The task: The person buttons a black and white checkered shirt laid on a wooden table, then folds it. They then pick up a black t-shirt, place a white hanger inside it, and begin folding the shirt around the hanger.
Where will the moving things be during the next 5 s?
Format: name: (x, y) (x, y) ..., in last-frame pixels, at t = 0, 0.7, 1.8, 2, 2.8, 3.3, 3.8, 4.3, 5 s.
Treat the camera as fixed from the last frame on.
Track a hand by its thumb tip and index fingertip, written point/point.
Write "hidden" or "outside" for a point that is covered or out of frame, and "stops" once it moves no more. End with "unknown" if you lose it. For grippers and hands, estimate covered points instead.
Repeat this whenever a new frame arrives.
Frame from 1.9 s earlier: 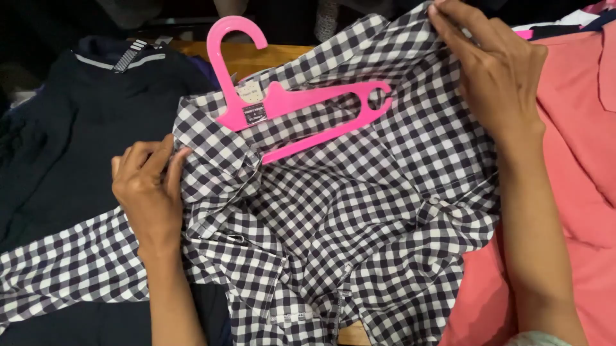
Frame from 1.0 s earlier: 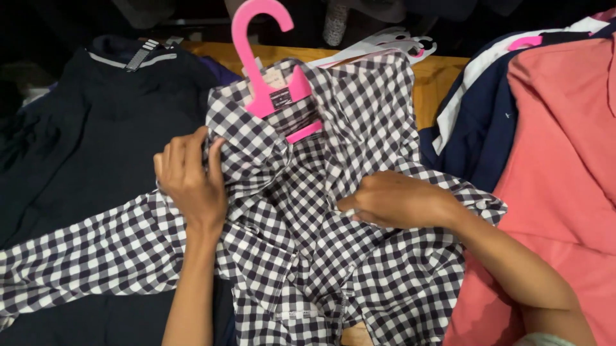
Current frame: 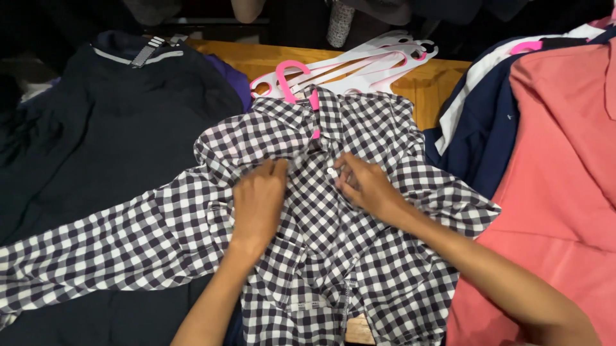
black and white checkered shirt: (308, 211) (311, 210) (313, 200) (314, 200) (314, 196) stops
left hand: (287, 188)/(284, 174) (320, 207)/(317, 198) (327, 222)/(324, 221) (328, 220)/(324, 220) (330, 217)/(323, 222) (330, 216)/(324, 222) (328, 215)/(321, 220) (323, 208)/(325, 213) (327, 205)/(325, 198)
right hand: (340, 191)/(334, 172) (339, 197)/(340, 184) (338, 206)/(333, 198) (333, 207)/(332, 199) (337, 206)/(334, 201) (332, 215)/(329, 206) (333, 210)/(329, 204) (337, 205)/(331, 199) (335, 199)/(332, 194)

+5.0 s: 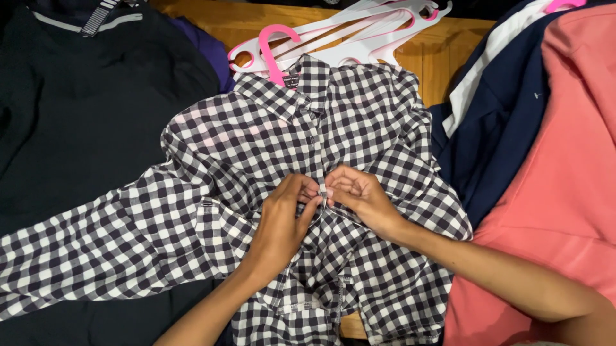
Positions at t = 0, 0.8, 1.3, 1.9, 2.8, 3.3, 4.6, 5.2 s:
left hand: (318, 201)/(316, 193) (321, 201)/(323, 190) (324, 202)/(322, 188) (328, 207)/(326, 206) (332, 212)/(323, 218) (338, 231)/(334, 232) (347, 236)/(351, 232) (350, 235)/(350, 230)
right hand: (328, 191)/(324, 186) (328, 195)/(326, 188) (343, 174)/(342, 168) (355, 169)/(349, 172) (366, 193)/(363, 203) (357, 208)/(356, 216) (356, 225)/(356, 217) (355, 228)/(355, 217)

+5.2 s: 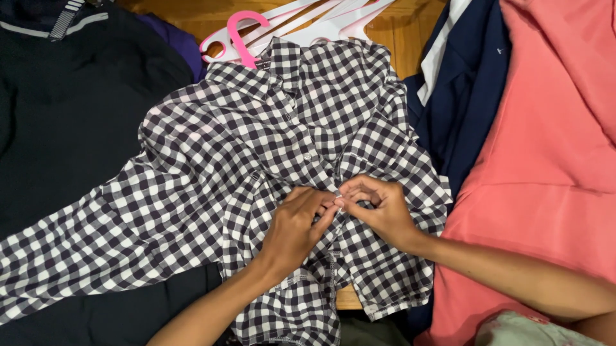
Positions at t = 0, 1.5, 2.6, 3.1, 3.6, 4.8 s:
black and white checkered shirt: (289, 178) (291, 176) (292, 174) (294, 183) (294, 191) (289, 178)
left hand: (334, 209)/(333, 204) (290, 200)/(283, 183) (323, 230)/(327, 223) (352, 258)/(343, 248) (324, 141)/(320, 98) (342, 158)/(327, 147)
right hand: (338, 202)/(337, 191) (343, 92)/(333, 86) (407, 188)/(388, 188) (413, 201)/(406, 199) (404, 159)/(412, 153) (355, 154)/(352, 148)

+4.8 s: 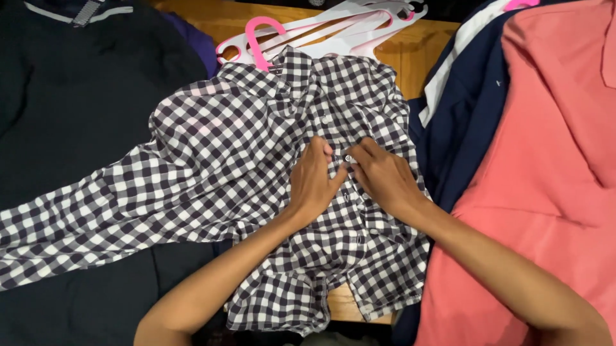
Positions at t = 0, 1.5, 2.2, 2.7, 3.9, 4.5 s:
black and white checkered shirt: (289, 183) (291, 174) stops
left hand: (342, 168)/(329, 156) (335, 172)/(334, 167) (334, 171)/(332, 167) (335, 173)/(339, 165) (338, 171)/(338, 167) (343, 177)/(344, 171)
right hand: (355, 165)/(353, 160) (347, 166)/(345, 165) (345, 166)/(343, 160) (348, 164)/(342, 159) (345, 166)/(343, 161) (355, 155)/(340, 132)

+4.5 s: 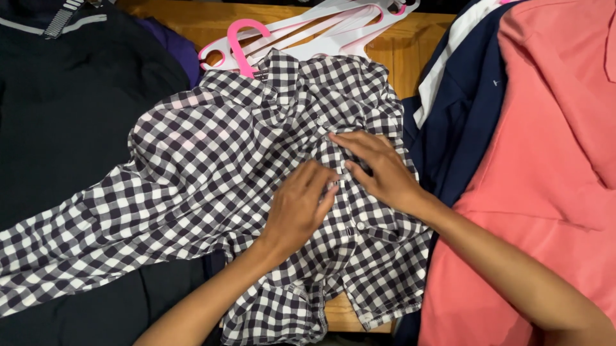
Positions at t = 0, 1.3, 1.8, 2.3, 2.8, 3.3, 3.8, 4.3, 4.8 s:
left hand: (336, 187)/(337, 180) (328, 196)/(322, 199) (335, 194)/(333, 194) (334, 191)/(335, 189) (340, 196)/(339, 188) (342, 198)/(339, 189) (339, 198)/(338, 191) (334, 193)/(336, 185) (347, 202)/(347, 196)
right hand: (348, 163)/(331, 140) (346, 192)/(351, 190) (349, 191)/(343, 185) (351, 190)/(342, 185) (349, 185)/(343, 182) (348, 196)/(340, 186) (350, 193)/(343, 187) (353, 189)/(346, 182) (365, 156)/(363, 149)

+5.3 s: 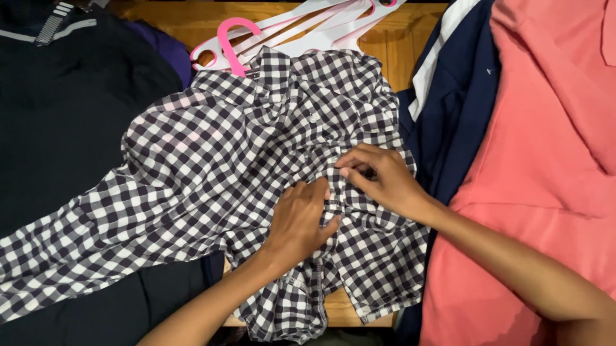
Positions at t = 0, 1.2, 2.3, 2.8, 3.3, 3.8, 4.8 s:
left hand: (335, 220)/(326, 202) (325, 204)/(327, 207) (331, 198)/(333, 195) (330, 199)/(332, 191) (332, 198)/(333, 194) (339, 202)/(334, 192) (336, 198)/(335, 187)
right hand: (341, 170)/(336, 165) (345, 194)/(343, 190) (345, 198)/(343, 194) (345, 195)/(346, 194) (344, 193)/(343, 193) (342, 193)/(342, 193) (344, 189)/(347, 191)

